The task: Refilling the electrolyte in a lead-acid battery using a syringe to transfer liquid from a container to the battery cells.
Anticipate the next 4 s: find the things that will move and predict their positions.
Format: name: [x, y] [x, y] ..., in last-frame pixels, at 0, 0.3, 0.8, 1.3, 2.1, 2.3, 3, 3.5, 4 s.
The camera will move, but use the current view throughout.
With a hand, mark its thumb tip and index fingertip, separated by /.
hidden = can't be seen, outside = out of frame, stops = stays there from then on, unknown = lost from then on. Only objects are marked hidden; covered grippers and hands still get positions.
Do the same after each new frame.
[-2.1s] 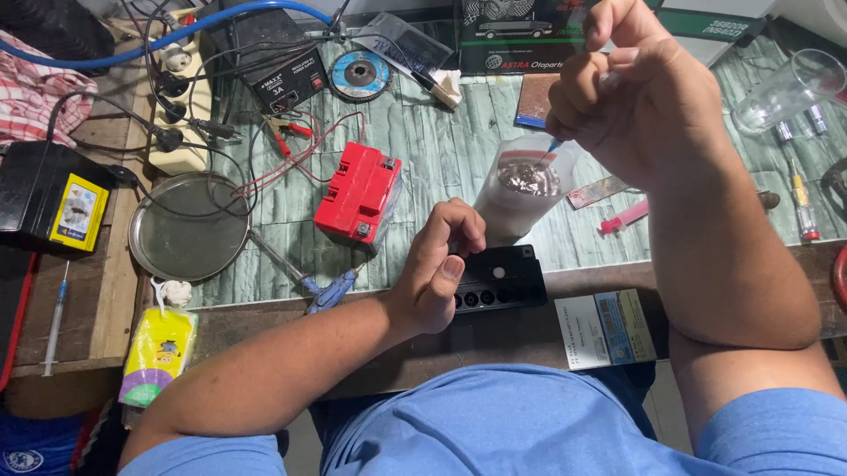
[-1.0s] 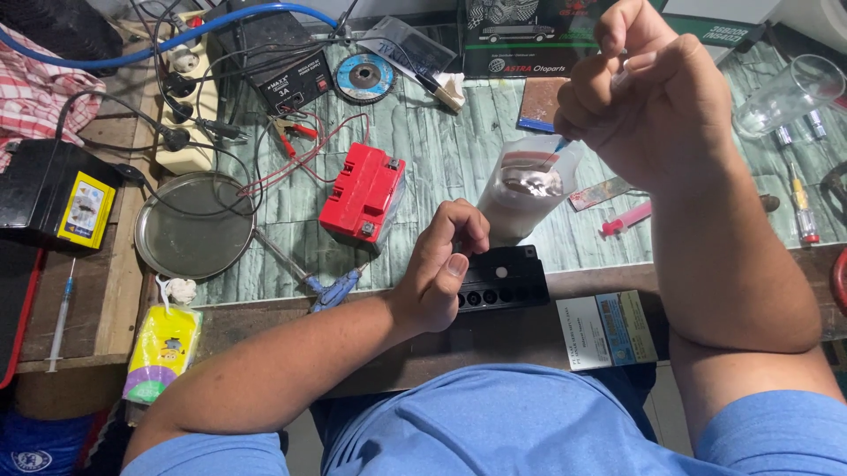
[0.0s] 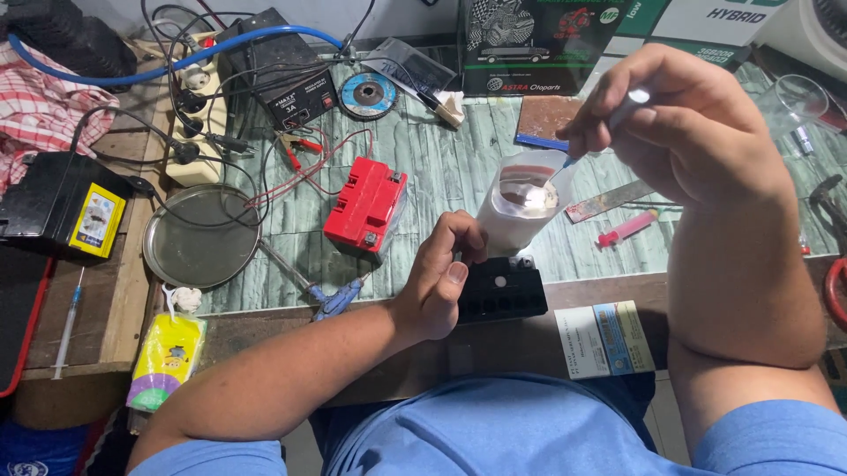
clear syringe with blue needle hub: [606, 127] [620, 203] [534, 284] [510, 292] [508, 290] [506, 289] [503, 286] stops
left hand: [466, 269]/[478, 249] [464, 262]/[478, 248] [463, 262]/[479, 246] [464, 261]/[480, 249] [504, 294]/[496, 289] [508, 304]/[501, 278] [511, 298]/[522, 272] [519, 299]/[524, 264] [521, 298]/[530, 267]
right hand: [630, 118]/[606, 110] [647, 215]/[624, 220] [558, 308]/[519, 293] [530, 312]/[489, 303] [515, 301]/[491, 296] [515, 293]/[499, 285] [535, 285]/[500, 283] [546, 285]/[504, 277] [553, 282]/[509, 277]

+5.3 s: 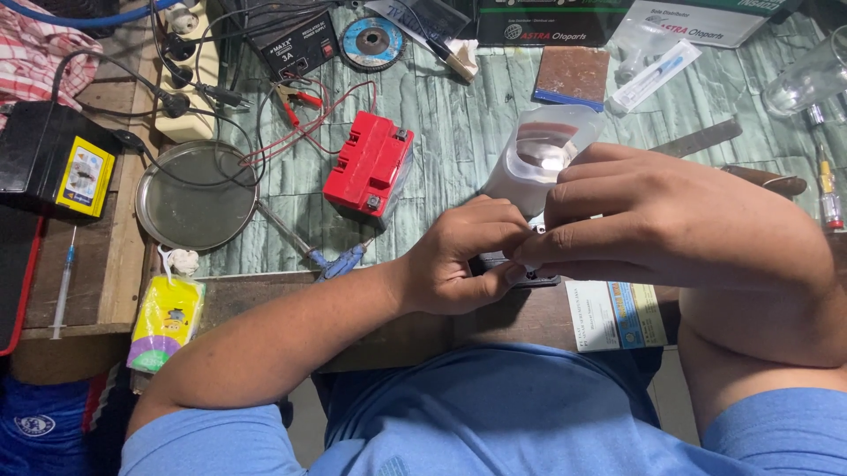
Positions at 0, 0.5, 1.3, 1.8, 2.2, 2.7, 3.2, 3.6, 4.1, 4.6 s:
clear syringe with blue needle hub: [521, 268] [524, 267] [523, 267] [521, 269] [523, 266] [527, 263] [530, 257] [535, 249] [531, 262] [546, 265]
left hand: [520, 271]/[527, 262] [519, 269]/[527, 266] [517, 270]/[523, 275] [514, 268]/[526, 273] [516, 268]/[522, 272] [514, 268]/[532, 278] [515, 266]/[548, 260] [513, 270]/[534, 265] [510, 272]/[499, 250] [481, 270]/[483, 240]
right hand: [551, 266]/[517, 259] [541, 267]/[511, 263] [538, 271]/[515, 264] [540, 270]/[512, 247] [543, 269]/[560, 253] [566, 262]/[539, 240] [565, 245]/[548, 227] [562, 249]/[541, 229] [552, 252]/[508, 273] [566, 247]/[500, 272]

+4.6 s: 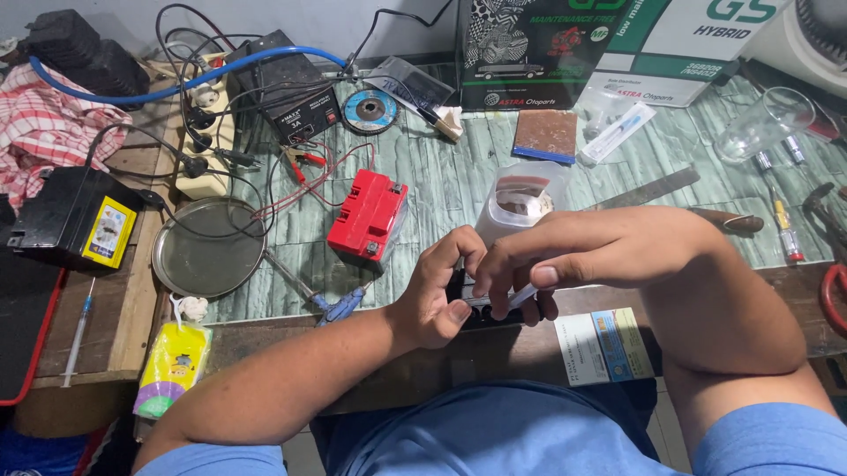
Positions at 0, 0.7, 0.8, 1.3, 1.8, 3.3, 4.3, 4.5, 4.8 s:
clear syringe with blue needle hub: [523, 295] [644, 127] [636, 122] [605, 137] [596, 147] [511, 283] [502, 291] [495, 295] [495, 291]
left hand: [470, 302]/[471, 277] [462, 275]/[469, 266] [468, 275]/[467, 270] [475, 279]/[478, 271] [478, 276]/[480, 272] [467, 265]/[481, 267] [469, 266]/[480, 267] [465, 269]/[478, 270] [472, 266]/[483, 269]
right hand: [535, 277]/[486, 303] [764, 72]/[662, 72] [741, 69]/[652, 84] [676, 92]/[643, 98] [635, 112]/[641, 98] [535, 282]/[516, 264] [522, 306]/[488, 304] [518, 299]/[497, 303] [509, 293]/[487, 303]

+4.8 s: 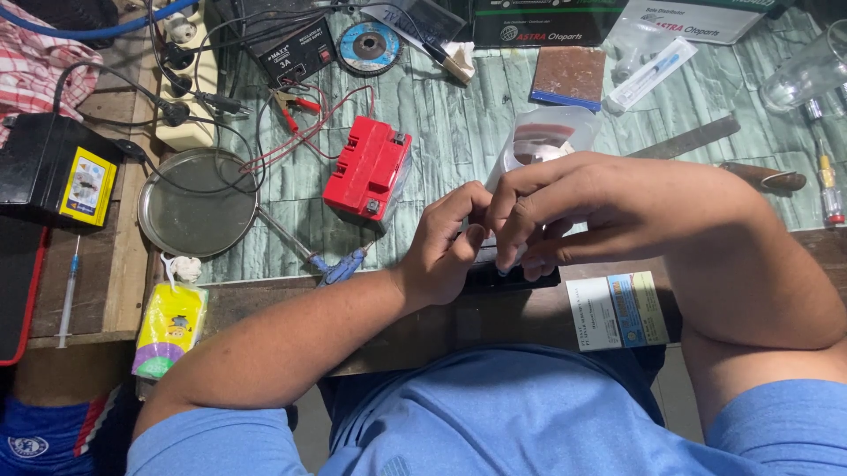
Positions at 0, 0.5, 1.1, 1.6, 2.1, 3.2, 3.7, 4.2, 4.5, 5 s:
left hand: [484, 228]/[495, 231] [505, 245]/[504, 244] [526, 278]/[528, 248] [526, 278]/[535, 243] [530, 277]/[534, 249] stops
right hand: [527, 260]/[501, 271] [540, 270]/[506, 262] [539, 266]/[512, 252] [542, 263]/[500, 252] [537, 259]/[510, 254] [549, 252]/[529, 242] [552, 255]/[531, 243] [557, 252]/[531, 240] [563, 253]/[525, 237] [564, 248]/[532, 236]

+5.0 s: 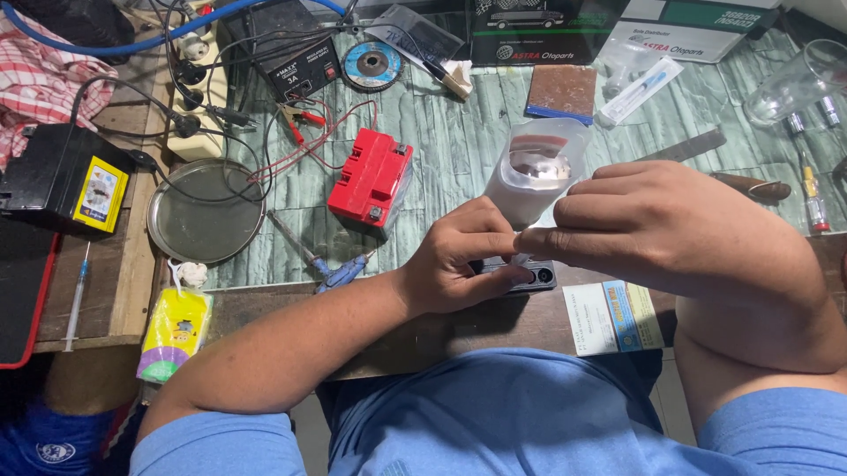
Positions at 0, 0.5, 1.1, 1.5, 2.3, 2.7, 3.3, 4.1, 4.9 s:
clear syringe with blue needle hub: [519, 259] [520, 257] [522, 259] [519, 260] [520, 256] [519, 258] [524, 262] [660, 124] [675, 81]
left hand: [528, 274]/[529, 255] [528, 274]/[525, 259] [525, 274]/[530, 254] [524, 275]/[530, 254] [527, 270]/[525, 258] [524, 274]/[522, 251] [465, 252]/[511, 206] [468, 237]/[507, 199] [477, 239]/[512, 201]
right hand: [558, 250]/[527, 239] [562, 246]/[522, 235] [550, 252]/[526, 239] [542, 262]/[508, 245] [549, 250]/[545, 242] [537, 267]/[521, 251] [514, 277]/[524, 270] [677, 112]/[661, 72] [659, 82]/[697, 75]

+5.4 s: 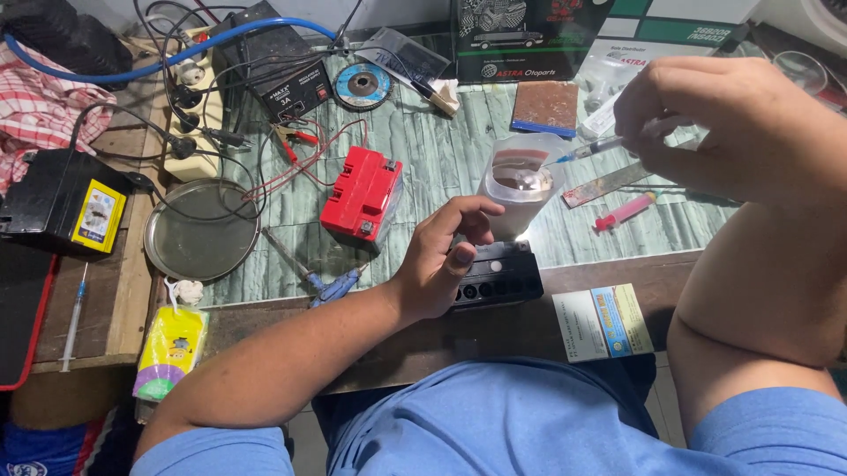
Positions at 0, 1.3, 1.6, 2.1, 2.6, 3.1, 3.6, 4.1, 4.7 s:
clear syringe with blue needle hub: [615, 141] [591, 128] [588, 130] [579, 149] [568, 155] [591, 152] [610, 224] [530, 265] [525, 268]
left hand: [465, 248]/[497, 214] [467, 249]/[496, 216] [467, 248]/[496, 215] [469, 243]/[497, 212] [466, 251]/[497, 216] [458, 215]/[469, 225] [470, 226]/[435, 245] [478, 255]/[484, 241] [502, 281]/[516, 265]
right hand: [635, 131]/[637, 135] [626, 137]/[614, 120] [618, 131]/[619, 105] [593, 147]/[596, 122] [606, 165]/[588, 153] [623, 160]/[607, 147] [692, 226]/[660, 223] [554, 290]/[518, 270] [545, 286]/[501, 274]

